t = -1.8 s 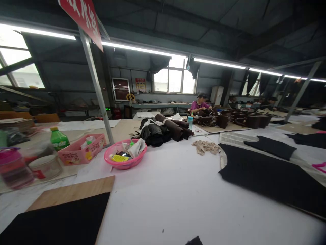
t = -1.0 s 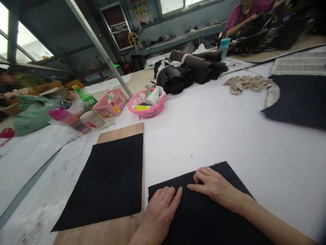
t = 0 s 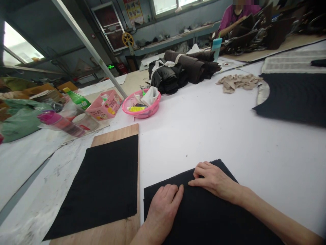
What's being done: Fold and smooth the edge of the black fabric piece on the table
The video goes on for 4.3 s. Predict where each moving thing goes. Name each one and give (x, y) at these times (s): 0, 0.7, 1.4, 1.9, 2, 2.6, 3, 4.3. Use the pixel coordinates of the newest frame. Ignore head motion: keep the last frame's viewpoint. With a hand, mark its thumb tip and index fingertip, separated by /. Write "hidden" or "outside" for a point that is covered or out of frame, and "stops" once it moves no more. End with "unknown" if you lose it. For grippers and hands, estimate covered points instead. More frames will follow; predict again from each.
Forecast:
black fabric piece: (197, 216) (197, 214) (197, 194) (199, 202) (200, 203) (201, 203) (201, 206) (204, 209)
left hand: (176, 195)/(183, 186) (181, 194)/(188, 186) (185, 187)/(190, 183) (188, 187)/(193, 183) (188, 187)/(193, 183) (189, 189)/(195, 181) (189, 191)/(197, 182) (199, 187)/(204, 181)
right hand: (196, 182)/(190, 185) (197, 183)/(190, 185) (199, 184)/(195, 184) (201, 179)/(197, 182) (203, 179)/(198, 182) (206, 178)/(200, 181) (208, 181)/(200, 180) (215, 177)/(206, 178)

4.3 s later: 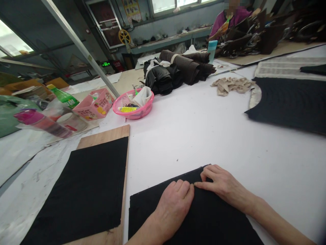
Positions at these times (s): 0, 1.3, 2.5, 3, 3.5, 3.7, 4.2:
black fabric piece: (191, 219) (195, 220) (203, 213) stops
left hand: (187, 195)/(193, 188) (189, 195)/(198, 185) (197, 190)/(203, 184) (195, 190)/(206, 182) (198, 191)/(208, 181) (200, 192)/(210, 181) (199, 190)/(211, 180)
right hand: (204, 184)/(195, 185) (212, 182)/(204, 182) (215, 183)/(208, 182) (220, 180)/(213, 182) (220, 181)/(211, 181) (220, 182)/(212, 181) (223, 178)/(216, 180)

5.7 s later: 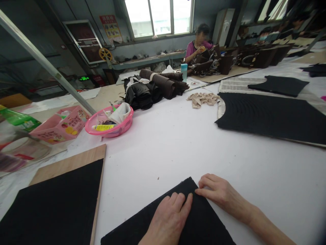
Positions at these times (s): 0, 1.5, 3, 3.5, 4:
black fabric piece: (187, 230) (183, 240) hidden hidden (198, 208)

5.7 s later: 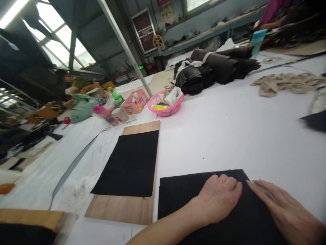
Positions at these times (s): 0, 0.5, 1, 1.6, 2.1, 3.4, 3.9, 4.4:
black fabric piece: (211, 228) (223, 222) (209, 217) (197, 216) (206, 215) (200, 218) (203, 216) (204, 220)
left hand: (236, 195)/(240, 186) (219, 204)/(223, 190) (166, 205)/(172, 193) (160, 207)/(166, 193) (160, 206)/(165, 192) (162, 201)/(169, 188) stops

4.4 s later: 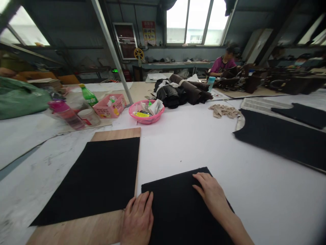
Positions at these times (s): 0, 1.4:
left hand: (148, 207)/(154, 194) (167, 193)/(165, 193)
right hand: (197, 184)/(195, 176) (190, 187)/(190, 191)

